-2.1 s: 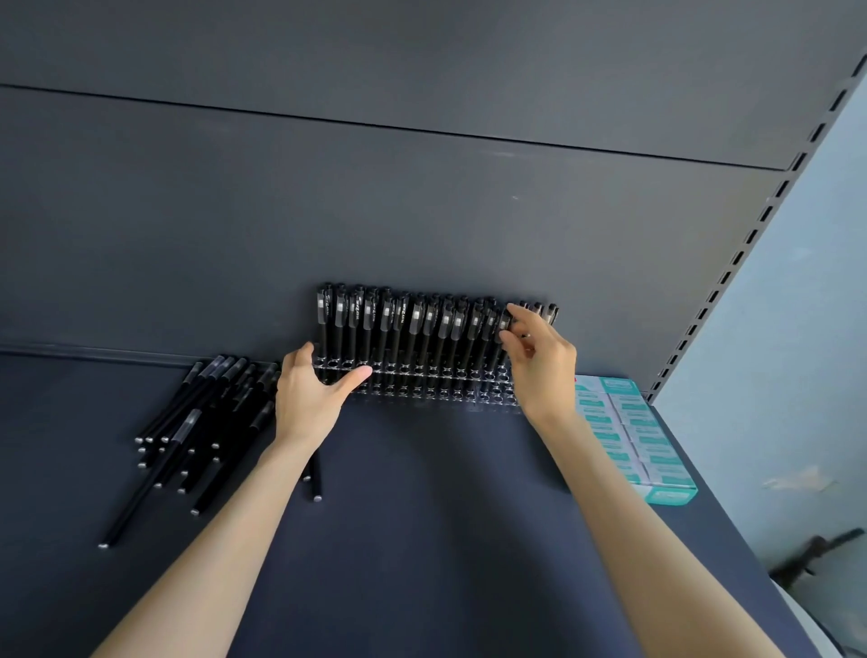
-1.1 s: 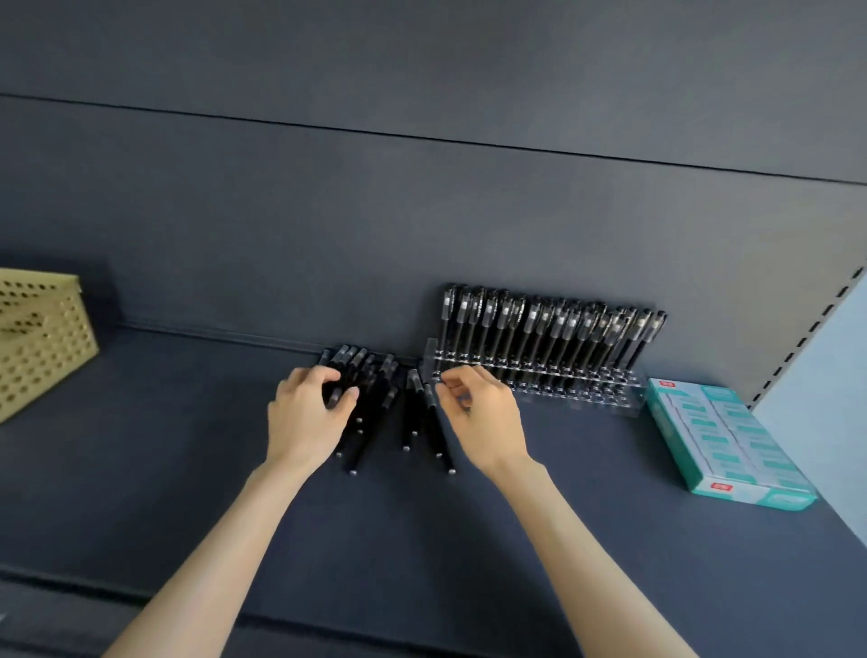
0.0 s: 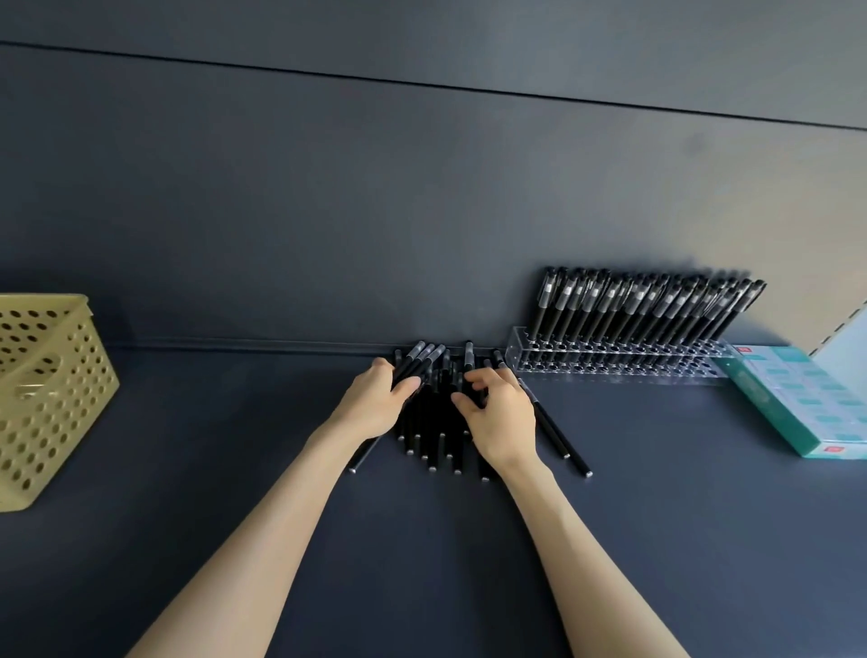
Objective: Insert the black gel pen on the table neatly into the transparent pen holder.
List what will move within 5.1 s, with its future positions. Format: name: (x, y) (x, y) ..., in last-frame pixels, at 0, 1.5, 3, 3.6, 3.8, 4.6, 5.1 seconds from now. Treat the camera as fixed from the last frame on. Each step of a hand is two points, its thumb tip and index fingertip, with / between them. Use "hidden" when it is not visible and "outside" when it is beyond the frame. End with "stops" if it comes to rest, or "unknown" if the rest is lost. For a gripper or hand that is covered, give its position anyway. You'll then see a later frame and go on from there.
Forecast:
black gel pen: (470, 380) (770, 301) hidden hidden hidden hidden hidden
black gel pen: hidden (679, 349) (744, 356) (801, 312) (787, 299) (746, 325) (751, 329)
black gel pen: hidden (676, 355) (730, 363) (716, 362) (712, 361) stops
left hand: (414, 370)/(393, 379) (691, 373)/(677, 383) (738, 381)/(747, 390) (724, 378)/(732, 388) (719, 377)/(726, 387) (714, 376)/(718, 387) (719, 378)/(719, 391)
right hand: (455, 390)/(466, 373) (780, 283)/(804, 253) (754, 347)/(762, 329) (814, 294)/(842, 266) (803, 281)/(817, 251) (758, 301)/(761, 283) (765, 312)/(768, 292)

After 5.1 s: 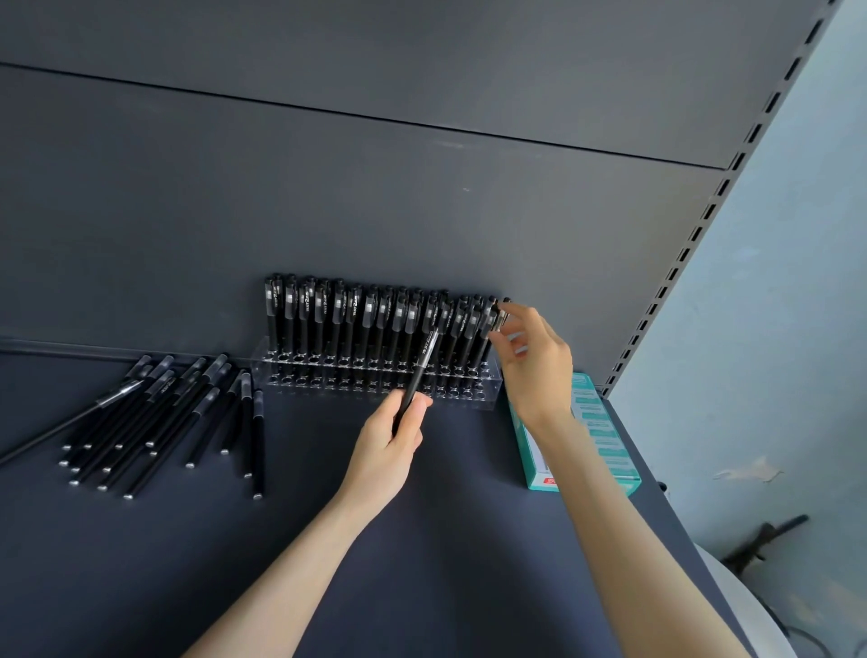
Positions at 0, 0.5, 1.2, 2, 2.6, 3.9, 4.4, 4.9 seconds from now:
black gel pen: (417, 377) (443, 383) (520, 319) (493, 345) hidden hidden hidden hidden
black gel pen: hidden hidden hidden hidden hidden (173, 375) (153, 356) (192, 390)
bunch of black gel pens: hidden hidden hidden hidden hidden (93, 382) (65, 375) (102, 353)
left hand: (421, 395)/(430, 410) (431, 409)/(446, 413) (325, 356)/(256, 330) (319, 355)/(257, 334) (235, 371)/(222, 352) (118, 383)/(98, 400) (80, 369)/(69, 377) (158, 340)/(111, 364)
right hand: (495, 329)/(500, 308) (461, 361)/(461, 333) (543, 294)/(547, 274) (511, 329)/(510, 307) (394, 350)/(394, 340) (152, 388)/(190, 368) (157, 370)/(159, 372) (185, 404)/(193, 393)

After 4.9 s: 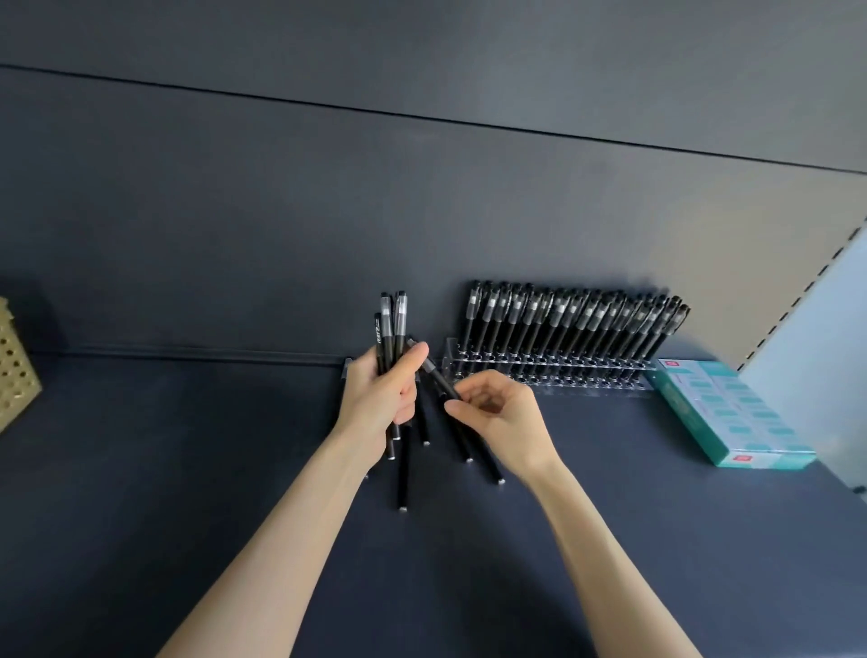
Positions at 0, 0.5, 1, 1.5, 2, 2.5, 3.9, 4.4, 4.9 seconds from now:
black gel pen: (448, 389) (527, 360) (494, 310) (477, 331) hidden hidden hidden hidden hidden
bunch of black gel pens: (390, 360) (445, 376) (439, 375) (443, 377) (468, 396) (450, 389) (469, 401) hidden hidden
black gel pen: hidden hidden hidden hidden (506, 355) (522, 306) hidden hidden hidden
black gel pen: hidden hidden hidden hidden hidden hidden (503, 359) (536, 308) (508, 339)
left hand: (428, 347)/(407, 369) (460, 361)/(470, 359) (453, 359)/(466, 358) (457, 361)/(468, 362) (493, 380)/(502, 390) (464, 371)/(477, 379) (503, 385)/(502, 393) (476, 374)/(489, 379) (474, 372)/(493, 368)
right hand: (445, 402)/(451, 393) (520, 347)/(534, 311) (494, 301)/(509, 264) (485, 313)/(485, 294) (512, 332)/(515, 307) (533, 285)/(544, 258) (514, 330)/(511, 305) (548, 287)/(556, 262) (516, 313)/(516, 293)

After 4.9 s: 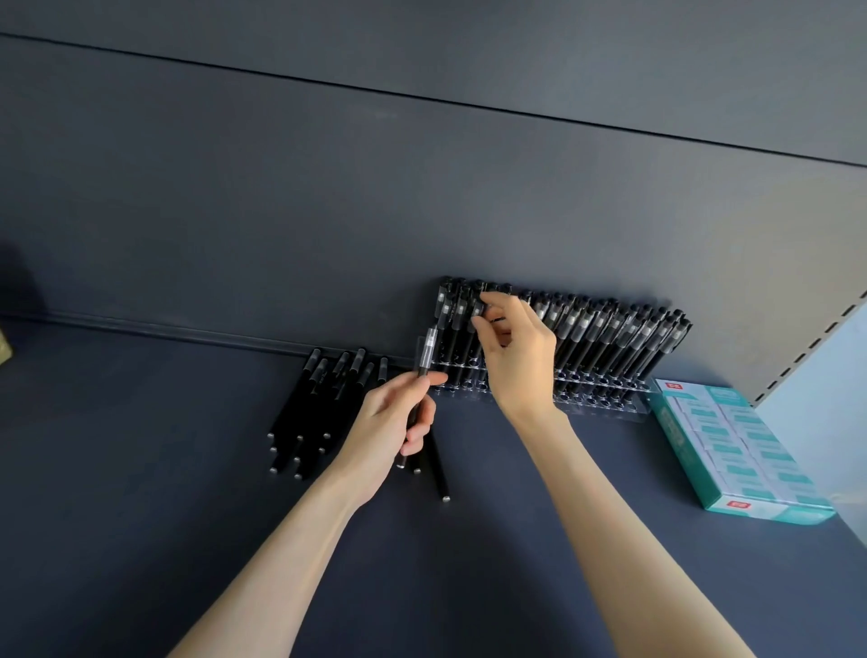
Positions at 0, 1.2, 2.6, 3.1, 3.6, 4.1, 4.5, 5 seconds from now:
black gel pen: (419, 387) (526, 322) hidden hidden hidden hidden hidden hidden
black gel pen: hidden hidden hidden hidden (355, 388) (373, 366) (494, 364) (525, 318)
bunch of black gel pens: hidden hidden hidden hidden (287, 392) (321, 351) (446, 379) (436, 375)
left hand: (424, 375)/(446, 373) (447, 369)/(408, 327) (343, 385)/(321, 370) (322, 402)/(293, 373) (304, 382)/(280, 395) (339, 347)/(337, 368) (476, 403)/(469, 409) (449, 375)/(462, 385)
right hand: (481, 315)/(483, 292) (536, 296)/(552, 271) (430, 374)/(427, 368) (336, 383)/(377, 365) (346, 364)/(366, 370) (382, 337)/(372, 335) (501, 350)/(515, 326) (540, 302)/(554, 268)

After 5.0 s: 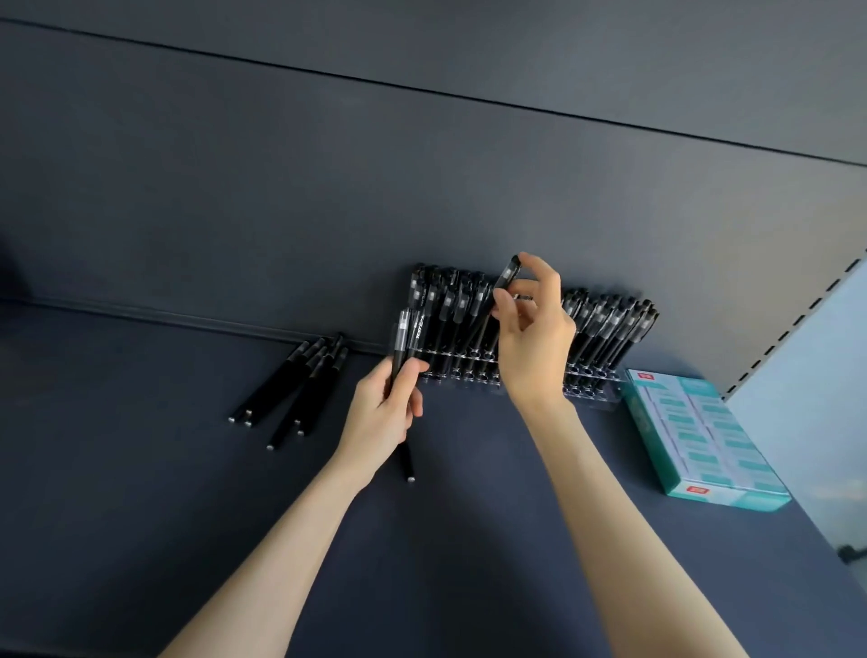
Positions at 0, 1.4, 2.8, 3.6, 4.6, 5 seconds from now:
black gel pen: hidden (418, 363) (459, 373) (519, 314) (501, 341) hidden
left hand: (415, 359)/(429, 369) (428, 368)/(447, 379) (454, 393)/(466, 389) (428, 348)/(393, 326) (424, 349)/(394, 324) (345, 365)/(333, 347)
right hand: (505, 288)/(518, 255) (536, 300)/(555, 280) (468, 347)/(482, 324) (542, 291)/(547, 265) (519, 319)/(516, 293) (443, 352)/(444, 335)

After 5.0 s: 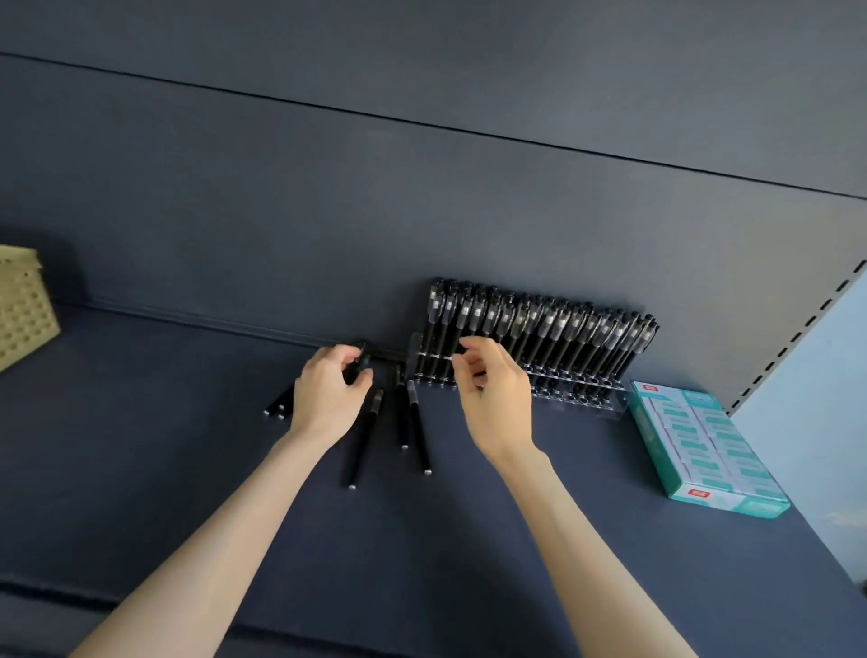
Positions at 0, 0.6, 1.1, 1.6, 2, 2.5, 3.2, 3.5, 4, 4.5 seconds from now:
black gel pen: hidden hidden (337, 373) (328, 369) (364, 334) (525, 371) (537, 330) (530, 353) hidden hidden
bunch of black gel pens: hidden (309, 378) (300, 363) (288, 338) (328, 326) (478, 367) (472, 367) (471, 368) (483, 372) (492, 389)
left hand: (368, 367)/(357, 351) (314, 381)/(301, 358) (299, 372)/(290, 358) (280, 343)/(266, 364) (337, 343)/(325, 363) (483, 390)/(492, 411) (481, 389)/(492, 400) (480, 388)/(491, 399) (492, 396)/(502, 406) (517, 415)/(516, 417)
right hand: (458, 355)/(459, 341) (331, 366)/(363, 360) (323, 362)/(363, 358) (316, 355)/(338, 351) (357, 323)/(398, 291) (540, 339)/(567, 307) (546, 312)/(561, 284) (541, 324)/(547, 301) (545, 334)/(551, 315) (532, 363)/(534, 342)

